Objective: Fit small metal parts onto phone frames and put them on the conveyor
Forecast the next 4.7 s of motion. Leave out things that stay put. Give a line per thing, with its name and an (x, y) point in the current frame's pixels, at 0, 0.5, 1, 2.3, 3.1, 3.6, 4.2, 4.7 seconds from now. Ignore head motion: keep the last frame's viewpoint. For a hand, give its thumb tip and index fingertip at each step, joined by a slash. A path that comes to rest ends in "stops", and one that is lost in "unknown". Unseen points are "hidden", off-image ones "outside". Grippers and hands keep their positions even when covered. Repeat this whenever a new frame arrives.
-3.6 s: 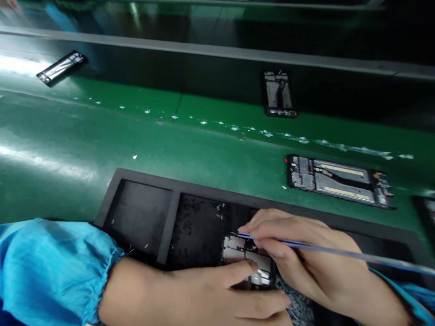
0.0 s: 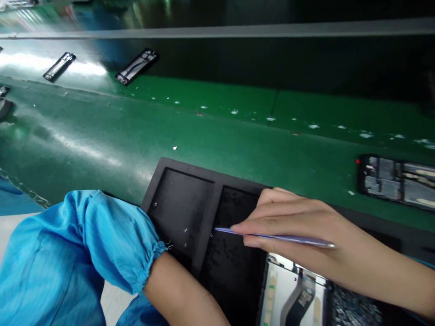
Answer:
blue tweezers: (275, 237) (278, 233) (362, 186) (389, 171) (394, 226) outside outside outside
black phone frame with silver plate: (296, 303) (296, 303) (296, 303) (296, 303) (302, 290) (301, 288) (303, 293) (298, 317)
right hand: (251, 244)/(229, 234) (250, 239)/(228, 228) (351, 168)/(347, 197) (411, 156)/(343, 156) (380, 211)/(331, 216) (425, 200)/(386, 221) outside/(391, 215) outside/(429, 197)

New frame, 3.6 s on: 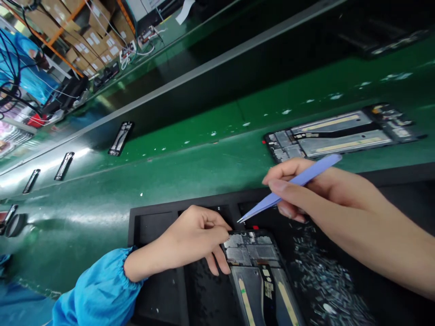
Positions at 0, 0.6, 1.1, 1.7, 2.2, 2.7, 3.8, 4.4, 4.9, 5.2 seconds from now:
blue tweezers: (290, 187) (286, 188) (288, 180) (293, 151) (296, 156) (320, 135) (288, 201) (265, 186) (317, 225) (314, 229)
black phone frame with silver plate: (262, 285) (262, 290) (267, 318) (218, 186) (205, 67) (222, 85) stops
black phone frame with silver plate: (121, 138) (121, 138) (121, 138) (121, 138) (121, 138) (135, 133) (255, 285) (268, 278) (274, 285) (270, 287)
left hand: (228, 243)/(232, 242) (233, 243)/(230, 241) (207, 261)/(196, 229) (210, 204)/(175, 165) (203, 89)/(191, 85) (132, 123)/(123, 121) outside outside/(307, 317) (272, 321)/(303, 312) (275, 322)/(306, 309)
right hand: (263, 180)/(272, 197) (262, 179)/(270, 192) (280, 168)/(273, 173) (287, 134)/(266, 142) (302, 130)/(269, 159) (341, 112)/(299, 147) (264, 215)/(262, 215) (245, 208)/(254, 209) (287, 226)/(271, 225) (289, 226)/(261, 220)

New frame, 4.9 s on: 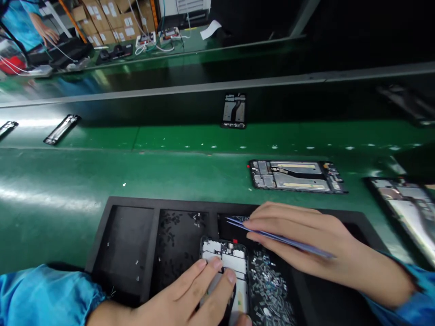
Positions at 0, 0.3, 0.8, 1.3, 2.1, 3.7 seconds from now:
blue tweezers: (279, 238) (277, 240) (269, 257) (255, 266) (291, 250) (232, 220)
black phone frame with silver plate: (224, 288) (223, 287) (223, 288) (223, 288) (218, 323) (222, 293)
left hand: (220, 317)/(249, 309) (223, 318)/(251, 307) (220, 318)/(249, 309) (221, 316)/(248, 307) (214, 270)/(217, 258) outside
right hand: (256, 236)/(245, 232) (257, 236)/(240, 227) (267, 246)/(231, 240) (264, 259)/(231, 250) (257, 245)/(252, 257) (209, 221)/(224, 239)

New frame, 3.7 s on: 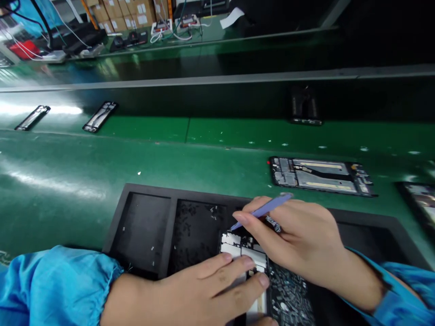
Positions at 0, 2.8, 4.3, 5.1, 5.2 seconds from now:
blue tweezers: (262, 211) (249, 200) (271, 197) (268, 199) (267, 200)
black phone frame with silver plate: (245, 283) (231, 283) (251, 292) (252, 283) (253, 283)
right hand: (237, 211)/(249, 230) (238, 189)/(242, 198) (252, 187)/(251, 184) (249, 191)/(247, 193) (249, 191)/(247, 192)

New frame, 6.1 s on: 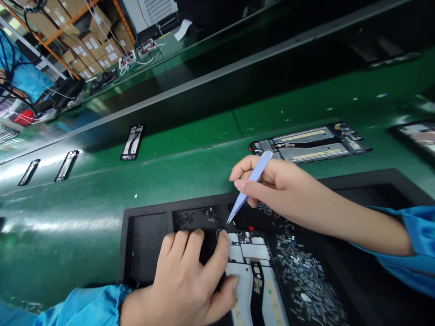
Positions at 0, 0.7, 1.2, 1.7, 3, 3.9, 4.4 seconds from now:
blue tweezers: (249, 187) (249, 182) (245, 177) (241, 192) (241, 175) (244, 172) (296, 130)
black phone frame with silver plate: (254, 283) (256, 287) (261, 308) (257, 325) outside outside (252, 296)
left hand: (232, 274)/(227, 235) (230, 271)/(228, 236) (226, 299)/(226, 257) (244, 259)/(241, 235) (255, 262)/(258, 256) (252, 236)/(245, 235) (249, 309)/(227, 252)
right hand: (229, 184)/(233, 184) (233, 178)/(229, 177) (235, 174)/(230, 172) (225, 192)/(222, 189) (226, 162)/(223, 162) (232, 155)/(230, 162) (287, 115)/(267, 143)

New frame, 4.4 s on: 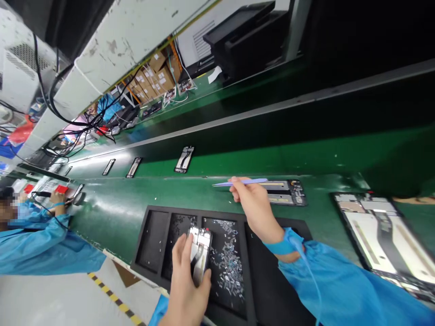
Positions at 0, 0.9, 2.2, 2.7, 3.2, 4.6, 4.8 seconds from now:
blue tweezers: (240, 183) (237, 248) (225, 285) (222, 292) hidden (191, 213) (192, 213)
black phone frame with silver plate: (197, 258) (216, 162) stops
black phone frame with silver plate: (184, 159) (194, 157) (166, 253) (171, 268) (182, 259) (186, 241) (187, 242)
left hand: (196, 266)/(189, 233) (200, 156)/(189, 147) (186, 276)/(178, 246) (191, 319)/(185, 273) (204, 316)/(199, 271) (197, 262)/(207, 259) (197, 264)/(208, 261)
right hand: (230, 176)/(229, 185) (227, 251)/(220, 247) (234, 298)/(212, 279) (227, 293)/(215, 276) unknown

